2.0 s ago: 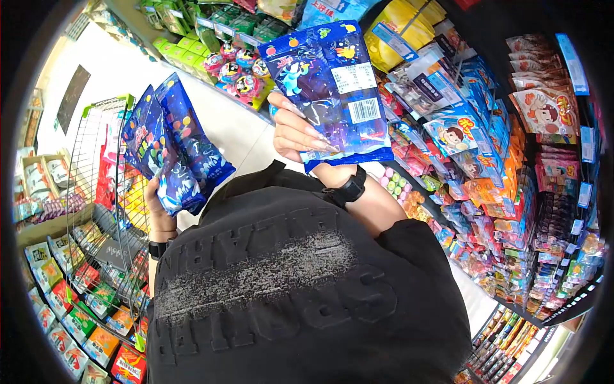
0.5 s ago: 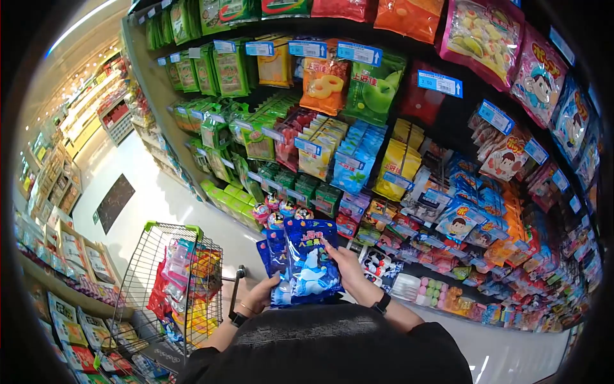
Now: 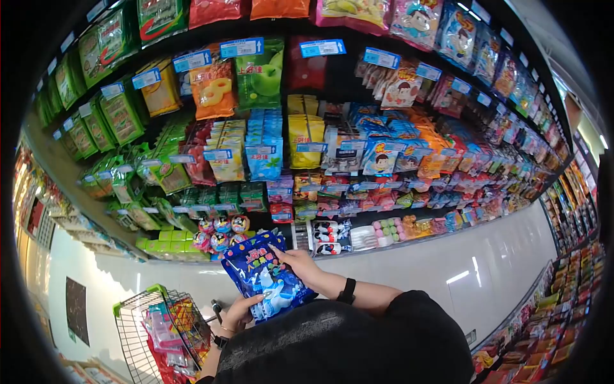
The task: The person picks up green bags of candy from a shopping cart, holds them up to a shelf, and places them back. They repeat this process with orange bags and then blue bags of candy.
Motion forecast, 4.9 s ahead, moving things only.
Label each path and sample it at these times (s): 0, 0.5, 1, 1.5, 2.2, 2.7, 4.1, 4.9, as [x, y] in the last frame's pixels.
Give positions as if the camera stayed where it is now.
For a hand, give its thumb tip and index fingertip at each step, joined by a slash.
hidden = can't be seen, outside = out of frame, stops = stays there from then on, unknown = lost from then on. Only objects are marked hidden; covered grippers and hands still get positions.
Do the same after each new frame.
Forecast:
blue polar bear candy bag: [271, 276] [263, 281] [222, 239] [178, 206] [178, 132] [179, 109] [178, 107] [177, 102]
blue polar bear candy bag: hidden hidden hidden hidden hidden [163, 166] [146, 172] [154, 175]
blue polar bear candy bag: hidden hidden hidden hidden [158, 171] [148, 170] [130, 176] [137, 175]
blue polar bear candy bag: hidden hidden hidden hidden hidden [158, 165] [140, 170] [148, 172]
left hand: [262, 296]/[265, 286] [253, 303]/[257, 290] [204, 251]/[218, 247] [178, 240]/[188, 235] [150, 181]/[163, 178] [142, 179]/[154, 172] [127, 185]/[134, 179] [130, 188]/[141, 180]
right hand: [276, 252]/[273, 263] [275, 254]/[267, 259] [218, 214]/[216, 212] [175, 175]/[173, 176] [163, 110]/[167, 107] [160, 93]/[166, 85] [160, 91]/[166, 87] [161, 80]/[163, 77]

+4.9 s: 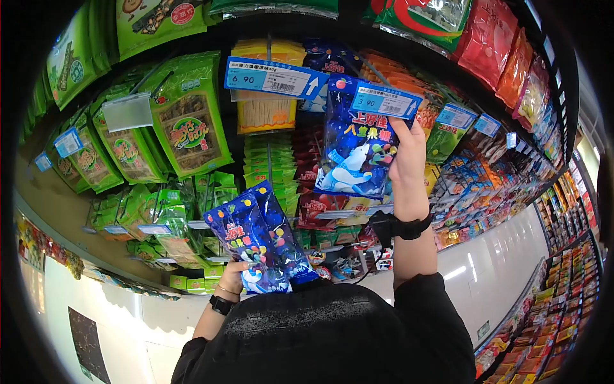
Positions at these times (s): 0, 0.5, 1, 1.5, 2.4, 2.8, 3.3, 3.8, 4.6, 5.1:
blue polar bear candy bag: [361, 139] [354, 133] [324, 92] [323, 97] stops
blue polar bear candy bag: [291, 240] [286, 241] [278, 250] [273, 242] [263, 223] [293, 232] [378, 256] [408, 220] [350, 169] [345, 166]
blue polar bear candy bag: [249, 240] [243, 247] [234, 257] [237, 241] [312, 241] [341, 242] [354, 266] [309, 273] [151, 289] [133, 267]
blue polar bear candy bag: [273, 235] [268, 239] [259, 249] [263, 242] [273, 226] [304, 232] [324, 257] [300, 272] [150, 295] [125, 270]
left hand: [247, 264]/[253, 245] [243, 271]/[248, 253] [237, 278]/[240, 261] [236, 266]/[240, 245] [305, 245]/[301, 228] [333, 253]/[334, 239] [349, 273]/[341, 264] [311, 288]/[308, 271] [166, 287]/[171, 297] [145, 269]/[163, 273]
right hand: [394, 112]/[390, 106] [384, 109]/[382, 102] [356, 78]/[359, 71] [307, 200]/[302, 182] [348, 219]/[330, 216] [373, 228]/[364, 219] [373, 235]/[366, 228] [425, 191]/[414, 188] [382, 131]/[372, 125] [382, 143]/[376, 136]

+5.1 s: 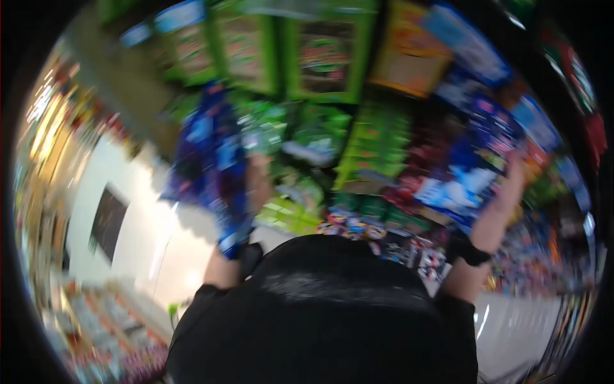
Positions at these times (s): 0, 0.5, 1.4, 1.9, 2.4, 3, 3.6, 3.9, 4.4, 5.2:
blue polar bear candy bag: [472, 163] [491, 155] [494, 146] [494, 141] [489, 133] [491, 150] [479, 164] [490, 139] [482, 123] [474, 101]
blue polar bear candy bag: [213, 163] [217, 157] [201, 166] [194, 164] [196, 167] [195, 175] [247, 189] [280, 226] [340, 311] [427, 335]
blue polar bear candy bag: [201, 163] [204, 142] [187, 150] [179, 151] [179, 152] [181, 162] [228, 174] [262, 219] [331, 310] [436, 339]
left hand: [226, 171]/[246, 182] [214, 148]/[238, 165] [189, 155]/[216, 167] [184, 165]/[210, 170] [182, 170]/[212, 169] [178, 180]/[205, 179] [229, 192]/[264, 192] [260, 236]/[294, 229] [335, 311]/[350, 293] [425, 339]/[417, 320]
right hand: [513, 161]/[508, 151] [539, 146]/[539, 136] [532, 140]/[535, 134] [533, 132]/[530, 128] [530, 126]/[530, 125] [531, 145]/[530, 141] [535, 149]/[531, 138] [533, 143]/[532, 140] [532, 144]/[536, 137] [520, 135]/[520, 133]

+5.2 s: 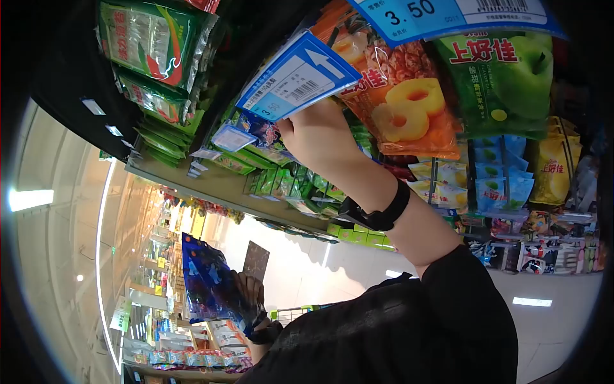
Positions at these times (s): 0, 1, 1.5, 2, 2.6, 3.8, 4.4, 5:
blue polar bear candy bag: [267, 132] [311, 65] [323, 82] [323, 82] [323, 82] hidden hidden hidden
blue polar bear candy bag: [216, 286] [265, 231] [283, 191] [314, 200] [312, 161] [344, 105] [348, 92] [348, 92]
blue polar bear candy bag: [206, 282] [241, 233] [241, 198] [266, 204] [284, 216] [278, 220] [277, 221] [300, 150]
left hand: [216, 288]/[237, 289] [234, 232]/[240, 222] [250, 207]/[254, 200] [264, 205]/[271, 199] [275, 214]/[281, 209] [269, 219]/[275, 214] [270, 214]/[279, 210] [291, 228]/[294, 229]
right hand: [283, 121]/[281, 120] [285, 66]/[291, 43] [266, 202]/[264, 187] [284, 190]/[289, 177] [267, 145]/[283, 121] [311, 77]/[316, 69] [276, 211]/[280, 198] [263, 132]/[270, 115]

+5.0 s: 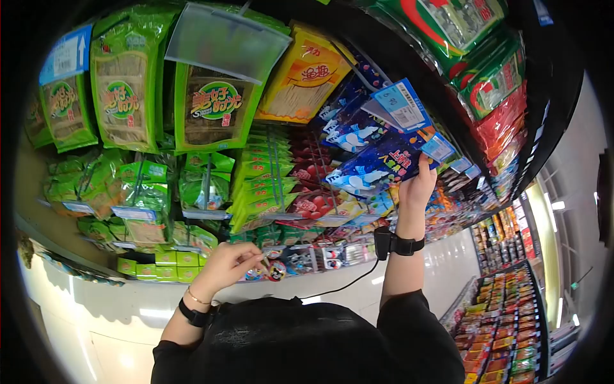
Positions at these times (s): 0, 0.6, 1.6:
blue polar bear candy bag: [382, 163] [387, 165] [383, 135]
left hand: [261, 258]/[259, 259] [255, 258]/[253, 260] [264, 283]/[262, 277]
right hand: [425, 152]/[421, 142] [431, 147]/[427, 136] [406, 140]/[410, 134]

